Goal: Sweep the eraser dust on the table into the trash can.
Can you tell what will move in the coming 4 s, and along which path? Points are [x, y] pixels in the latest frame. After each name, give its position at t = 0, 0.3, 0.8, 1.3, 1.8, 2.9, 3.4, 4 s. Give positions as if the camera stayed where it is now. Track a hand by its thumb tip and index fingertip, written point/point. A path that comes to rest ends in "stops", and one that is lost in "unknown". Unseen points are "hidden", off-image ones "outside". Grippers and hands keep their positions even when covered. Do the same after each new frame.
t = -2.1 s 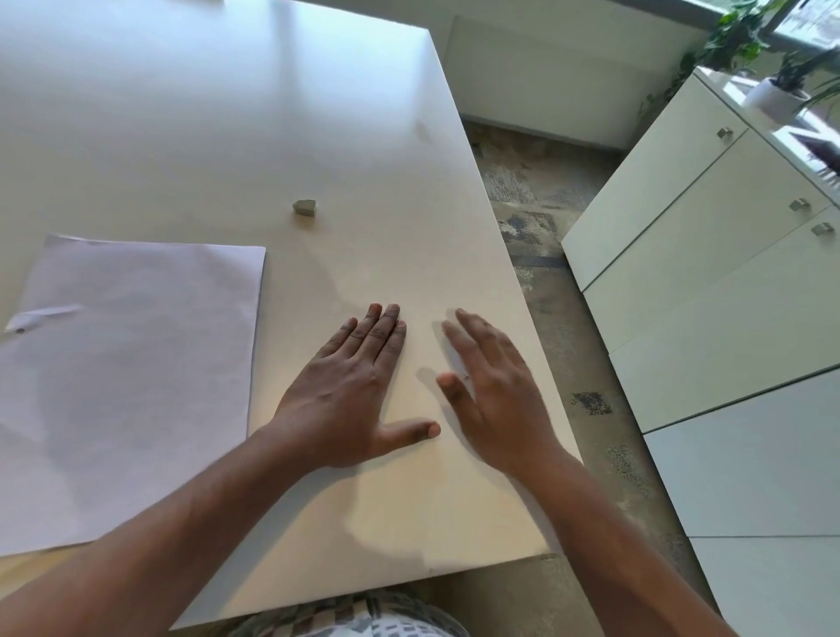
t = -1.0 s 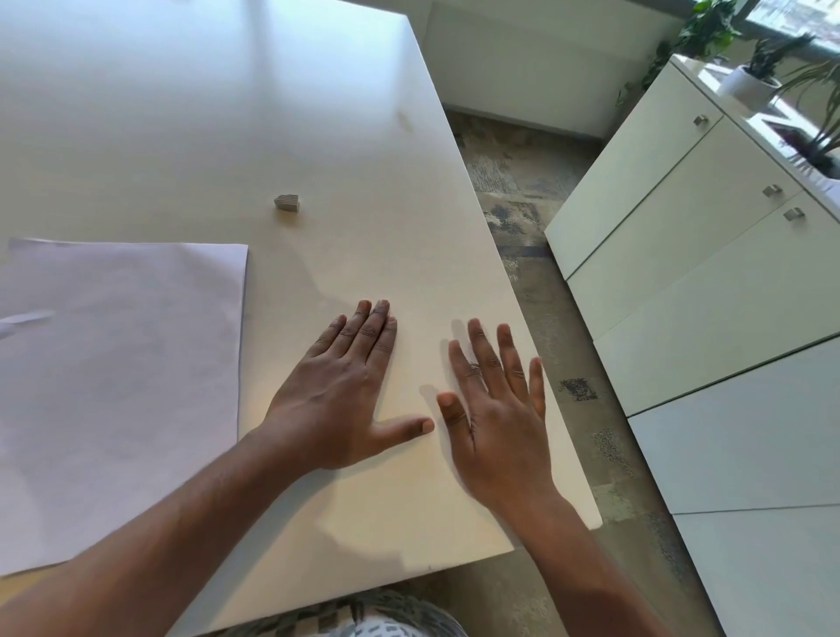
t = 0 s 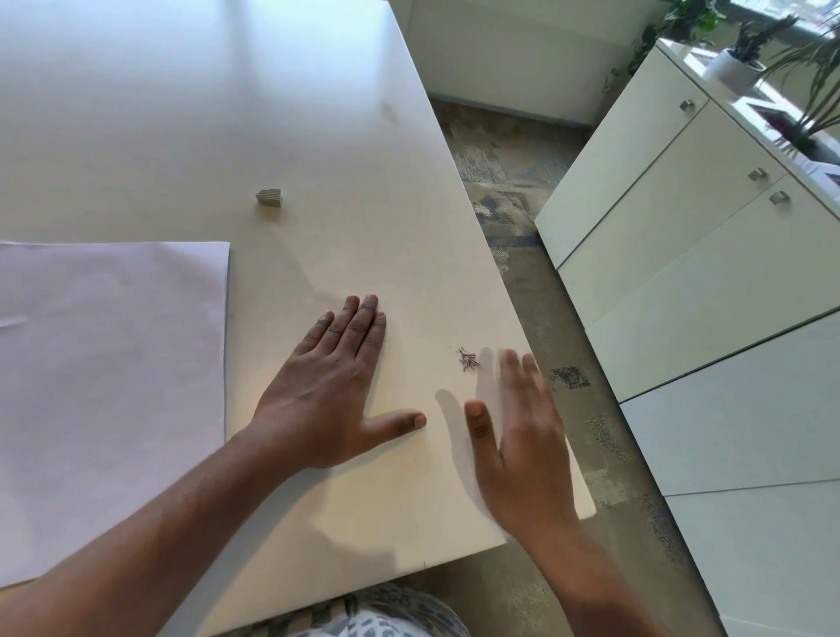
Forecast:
right hand: [476, 397]/[505, 346] [431, 401]/[488, 336] [453, 398]/[443, 354] [444, 402]/[435, 362] [430, 399]/[426, 354] [438, 379]/[442, 330] [441, 391]/[436, 327] [473, 398]/[469, 327]

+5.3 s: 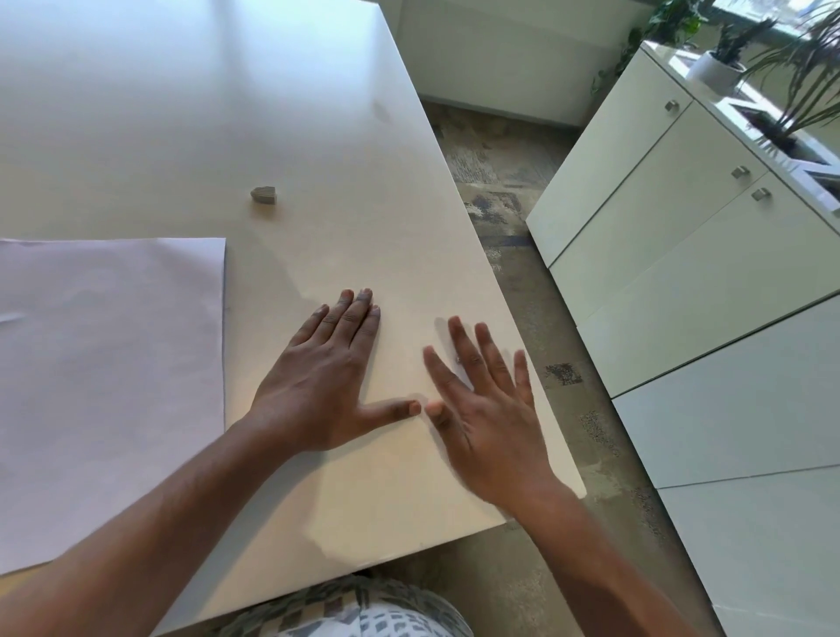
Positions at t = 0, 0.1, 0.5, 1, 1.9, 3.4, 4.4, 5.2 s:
small clump of dark eraser dust: hidden [463, 360] [474, 357] hidden hidden [496, 360] hidden [492, 360]
right hand: [427, 398]/[426, 340] [441, 393]/[446, 337] [470, 377]/[481, 328] [463, 381]/[476, 327] [452, 376]/[468, 332] [523, 366]/[500, 332] [457, 393]/[447, 347] [505, 348]/[497, 339]

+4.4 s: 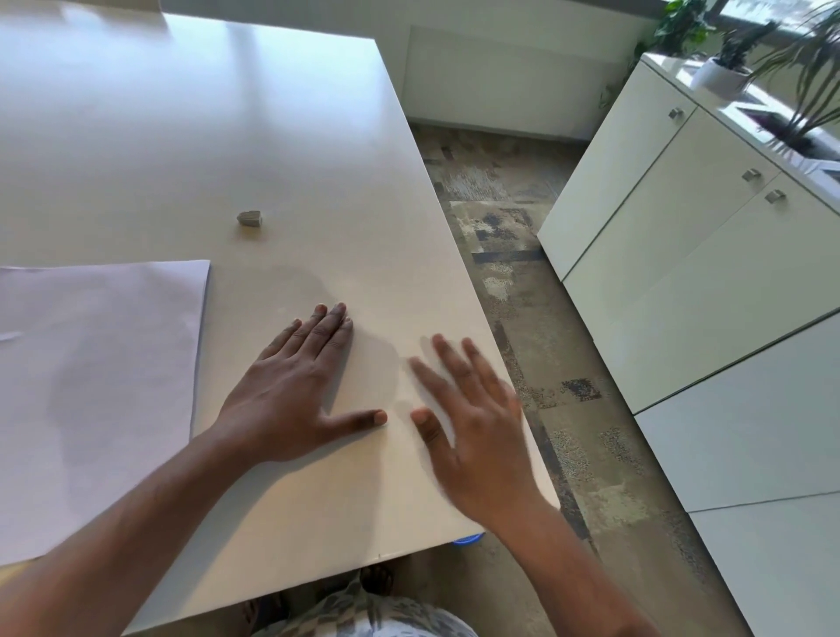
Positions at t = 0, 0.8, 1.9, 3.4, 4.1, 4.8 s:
left hand: [386, 410]/[348, 306] [384, 412]/[348, 308] [409, 411]/[355, 314] [578, 435]/[520, 348] [582, 502]/[547, 449] [478, 527]/[463, 516]
right hand: [414, 401]/[412, 356] [477, 357]/[468, 348] [439, 387]/[445, 363] [567, 400]/[570, 385] [587, 489]/[585, 478] [501, 520]/[510, 527]

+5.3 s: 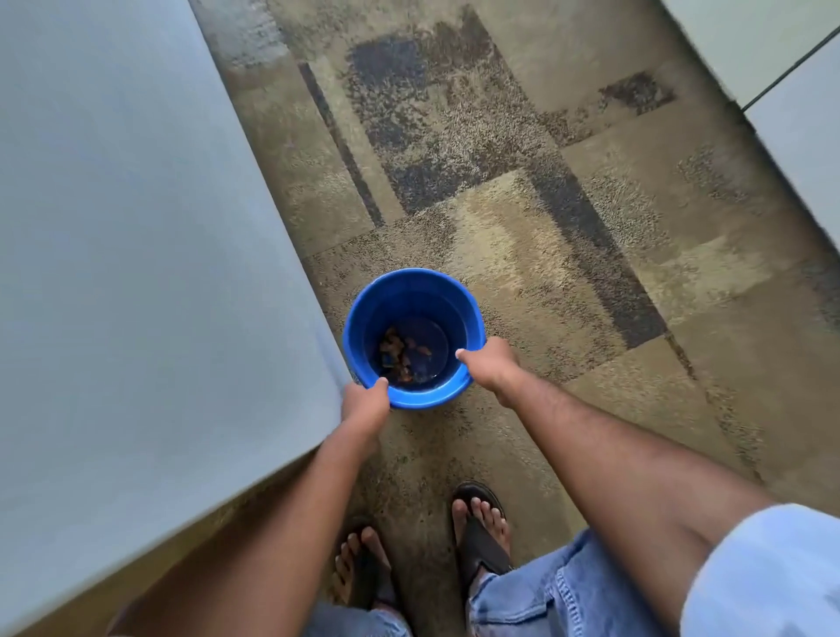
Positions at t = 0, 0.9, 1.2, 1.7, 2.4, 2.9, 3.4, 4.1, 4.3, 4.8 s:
blue plastic trash can: [413, 338] [484, 171] hidden hidden hidden hidden hidden hidden hidden hidden
left hand: [380, 385]/[369, 390] [347, 338]/[351, 323] unknown
right hand: [459, 353]/[469, 355] [702, 266]/[699, 238] unknown

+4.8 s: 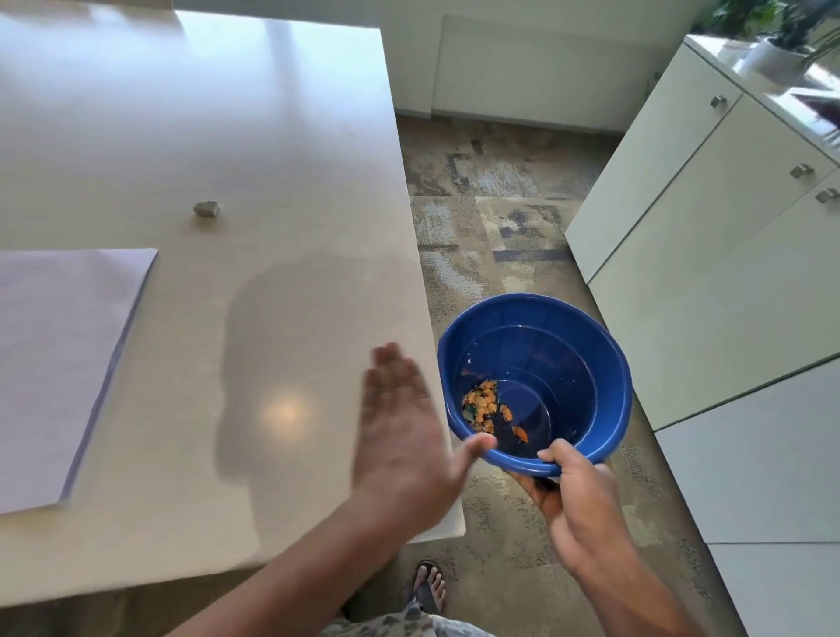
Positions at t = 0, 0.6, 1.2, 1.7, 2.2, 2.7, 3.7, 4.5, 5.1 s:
blue plastic trash can: [534, 384] [533, 377] [532, 376] [533, 381] [536, 391] [537, 388] [561, 411] [576, 474] [510, 483]
left hand: [487, 428]/[405, 352] [410, 382]/[327, 332] [426, 348]/[362, 294] [377, 422]/[302, 361] [514, 390]/[492, 337] [296, 391]/[232, 357] [501, 384]/[495, 322] [505, 521]/[502, 488] [473, 531]/[470, 516]
right hand: [536, 454]/[545, 437] [534, 449]/[540, 429] [534, 446]/[546, 423] [535, 451]/[541, 436] [537, 463]/[539, 450] [537, 459]/[544, 450] [550, 490]/[558, 472] [572, 556]/[579, 542] [535, 546]/[535, 535]

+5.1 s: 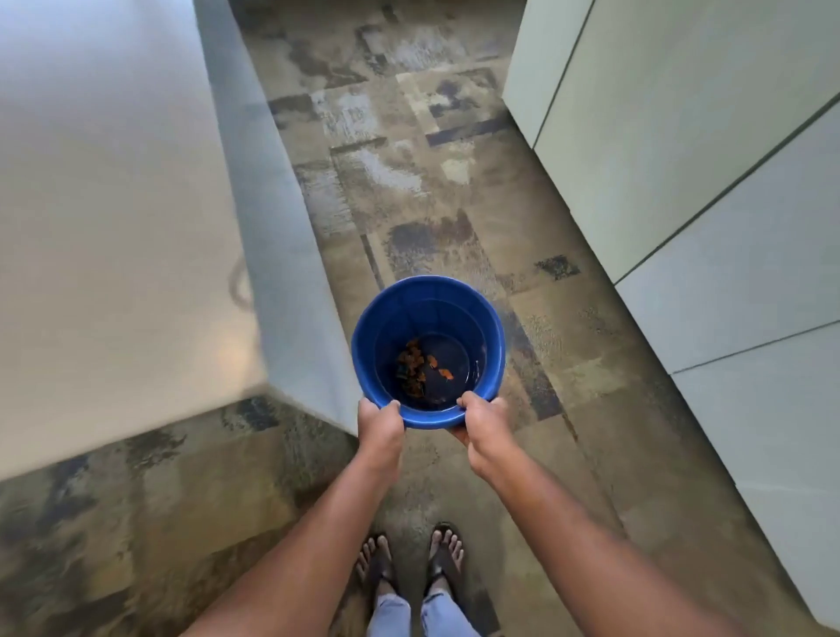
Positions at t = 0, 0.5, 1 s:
blue plastic trash can: [428, 351] [417, 388] [413, 399]
left hand: [395, 407]/[392, 393] [398, 427]/[396, 419] [397, 430]/[392, 424]
right hand: [460, 404]/[461, 394] [439, 419]/[443, 412] [430, 425]/[434, 416]

